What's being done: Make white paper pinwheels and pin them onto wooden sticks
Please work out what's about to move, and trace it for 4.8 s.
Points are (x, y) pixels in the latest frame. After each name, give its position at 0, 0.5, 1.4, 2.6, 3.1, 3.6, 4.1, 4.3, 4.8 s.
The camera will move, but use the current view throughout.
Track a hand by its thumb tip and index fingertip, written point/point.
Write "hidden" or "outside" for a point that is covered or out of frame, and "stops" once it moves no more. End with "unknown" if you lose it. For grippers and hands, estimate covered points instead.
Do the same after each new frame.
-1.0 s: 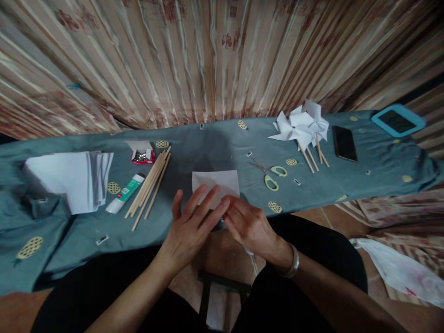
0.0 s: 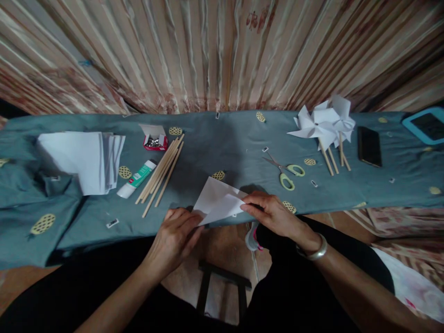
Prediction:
white paper square: (219, 202) (212, 200) (214, 199) (216, 202) (215, 202) (215, 201) (228, 190) (229, 196) (228, 198)
left hand: (201, 225)/(207, 217) (217, 239)/(231, 219) (220, 237)/(224, 211) (184, 242)/(198, 222) (181, 242)/(182, 219) (195, 221)/(194, 196) (209, 210)/(214, 201) (207, 201)/(213, 194) (210, 208)/(216, 196)
right hand: (243, 208)/(239, 210) (234, 194)/(231, 193) (232, 190)/(230, 185) (251, 200)/(252, 182) (247, 200)/(242, 186) (244, 197)/(240, 197) (259, 201)/(243, 198) (258, 200)/(244, 198) (251, 196)/(240, 192)

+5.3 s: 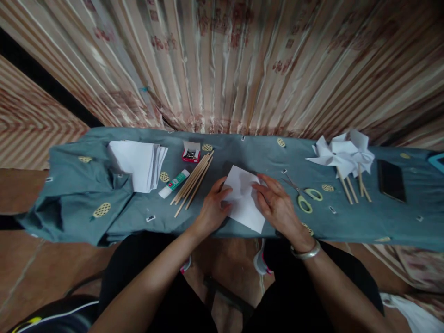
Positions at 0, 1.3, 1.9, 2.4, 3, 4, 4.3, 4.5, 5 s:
white paper square: (244, 197) (234, 159) (229, 159) (235, 164) (236, 166) (235, 167) (235, 168) (235, 168) (241, 173)
green-handled scissors: (302, 193) (283, 199) (278, 216) (276, 216) (275, 217) (271, 218) stops
left hand: (227, 204)/(235, 192) (222, 173)/(219, 154) (219, 173)/(213, 154) (224, 178)/(221, 158) (224, 179)/(223, 160) (223, 179)/(221, 160) (223, 179)/(221, 160) (224, 180)/(222, 160) (226, 184)/(227, 163)
right hand: (260, 193)/(251, 186) (289, 208)/(281, 196) (285, 230)/(260, 217) (281, 230)/(259, 219) (280, 230)/(258, 220) (269, 234)/(257, 221) stops

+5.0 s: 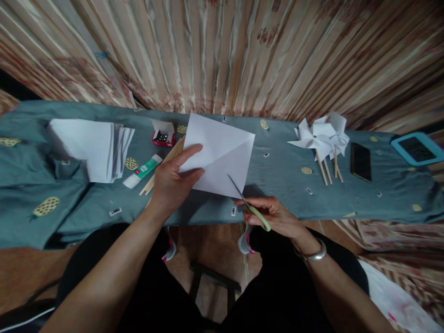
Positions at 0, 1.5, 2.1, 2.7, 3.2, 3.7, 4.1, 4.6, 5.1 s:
white paper square: (217, 157) (224, 164) (225, 166) (218, 163) (230, 190) (236, 194) (236, 154) (207, 155) (200, 147)
green-handled scissors: (248, 204) (248, 203) (248, 204) (246, 205) (282, 169) (266, 174) (275, 157) (250, 180) (236, 206)
left hand: (201, 170)/(200, 146) (208, 175)/(208, 153) (209, 177)/(209, 155) (203, 173)/(202, 151) (216, 192)/(219, 174) (213, 175)/(202, 150) (233, 185)/(228, 167) (195, 157)/(194, 149) (187, 154)/(186, 143)
right hand: (244, 223)/(234, 207) (244, 220)/(239, 215) (244, 219)/(237, 215) (248, 226)/(238, 215) (271, 179)/(266, 172) (255, 189)/(254, 179) (254, 165)/(261, 159) (237, 188)/(234, 183) (227, 219)/(222, 214)

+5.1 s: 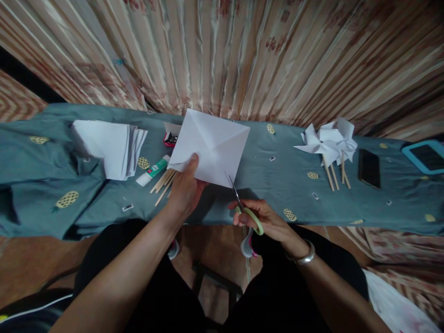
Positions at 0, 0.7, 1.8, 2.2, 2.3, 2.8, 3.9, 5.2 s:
white paper square: (210, 149) (213, 151) (215, 151) (214, 151) (213, 151) (213, 151) (219, 157) (222, 163)
left hand: (197, 155)/(197, 144) (200, 157)/(199, 144) (203, 158)/(200, 145) (202, 158)/(198, 144) (201, 158)/(197, 143) (201, 158)/(196, 143) (209, 163)/(207, 155) (213, 167)/(212, 161)

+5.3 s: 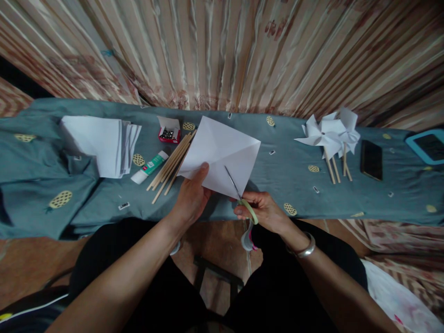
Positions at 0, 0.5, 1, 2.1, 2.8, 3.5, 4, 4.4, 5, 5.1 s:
white paper square: (219, 158) (221, 159) (213, 153) (246, 153) (227, 146) (198, 118) (204, 121) stops
green-handled scissors: (242, 199) (242, 199) (242, 203) (290, 158) (271, 152) (251, 168) (239, 178) stops
left hand: (209, 163)/(209, 156) (211, 164)/(210, 157) (202, 159)/(200, 149) (216, 162)/(232, 163) (225, 152)/(216, 139) (189, 125)/(191, 115) (197, 129)/(198, 120) stops
right hand: (232, 212)/(231, 210) (232, 210)/(235, 213) (237, 219)/(235, 214) (265, 160)/(270, 160) (254, 153)/(255, 152) unknown

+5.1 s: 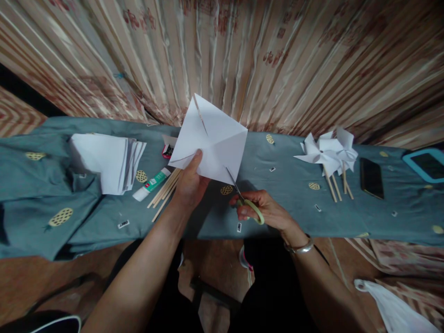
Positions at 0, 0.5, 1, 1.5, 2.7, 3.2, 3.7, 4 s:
white paper square: (210, 142) (208, 142) (215, 148) (215, 147) (222, 152) stops
left hand: (202, 149)/(203, 138) (199, 150)/(202, 139) (207, 153)/(210, 143) (205, 153)/(210, 143) (212, 158)/(219, 150) (212, 159)/(218, 151) (212, 160)/(218, 151) (209, 157)/(215, 150)

